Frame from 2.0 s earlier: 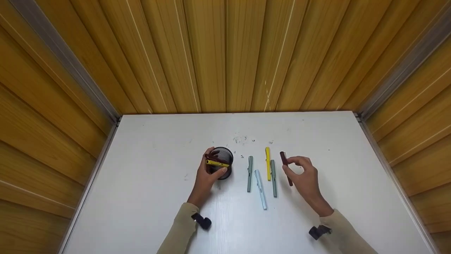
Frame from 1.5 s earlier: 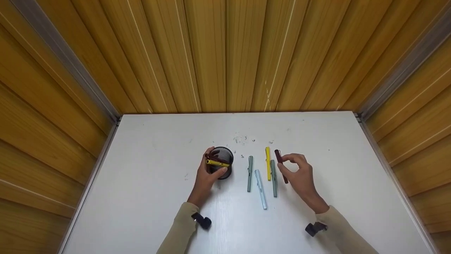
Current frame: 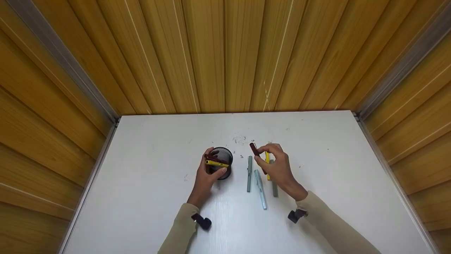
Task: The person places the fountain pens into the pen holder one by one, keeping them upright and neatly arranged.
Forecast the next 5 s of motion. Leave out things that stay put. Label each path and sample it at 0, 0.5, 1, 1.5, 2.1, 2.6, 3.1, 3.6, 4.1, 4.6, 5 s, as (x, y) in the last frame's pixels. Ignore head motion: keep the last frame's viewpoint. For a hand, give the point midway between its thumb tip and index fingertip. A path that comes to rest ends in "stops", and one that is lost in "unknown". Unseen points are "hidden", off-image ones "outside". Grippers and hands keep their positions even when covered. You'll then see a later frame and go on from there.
dark red fountain pen: (258, 157) (250, 153) (240, 149) (231, 149) (216, 148) (214, 150) (215, 156) (215, 158) (215, 160) hidden hidden
right hand: (259, 157) (252, 155) (242, 152) (233, 151) (219, 151) (217, 154) (220, 159) (222, 163) (223, 163) (233, 162) (240, 161)

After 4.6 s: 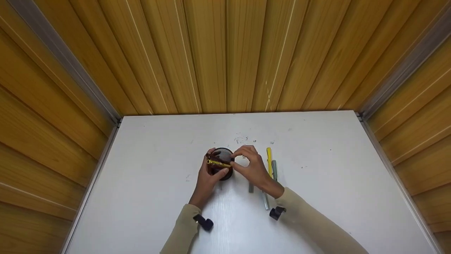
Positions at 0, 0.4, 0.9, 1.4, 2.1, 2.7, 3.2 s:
right hand: (235, 163) (242, 162) (251, 164) (258, 168) (271, 172) (277, 174) (278, 174)

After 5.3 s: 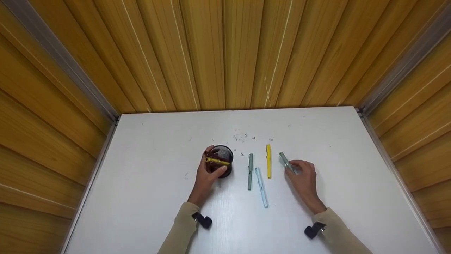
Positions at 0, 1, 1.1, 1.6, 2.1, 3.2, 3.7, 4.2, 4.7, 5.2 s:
gray-green fountain pen: (288, 165) (288, 157) (287, 156) (282, 151) (275, 145) (263, 140) (255, 140) (248, 140) (241, 142) (230, 143)
right hand: (291, 168) (291, 161) (290, 160) (285, 155) (278, 150) (266, 145) (259, 145) (251, 145) (244, 146) (233, 147)

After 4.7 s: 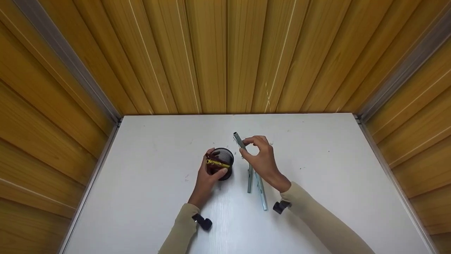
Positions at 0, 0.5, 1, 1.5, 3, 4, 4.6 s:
gray-green fountain pen: (242, 145) (231, 146) (224, 145) (218, 148) (220, 160) stops
right hand: (244, 149) (234, 150) (227, 149) (219, 151) (229, 162) (248, 162) (256, 163)

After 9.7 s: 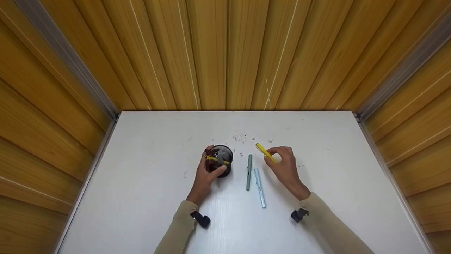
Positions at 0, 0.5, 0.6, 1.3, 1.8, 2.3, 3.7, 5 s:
yellow fountain pen: (267, 154) (265, 150) (265, 150) (260, 148) (256, 145) (252, 144) (239, 143) (223, 145)
right hand: (269, 157) (268, 154) (267, 153) (263, 151) (259, 149) (255, 148) (241, 146) (225, 148)

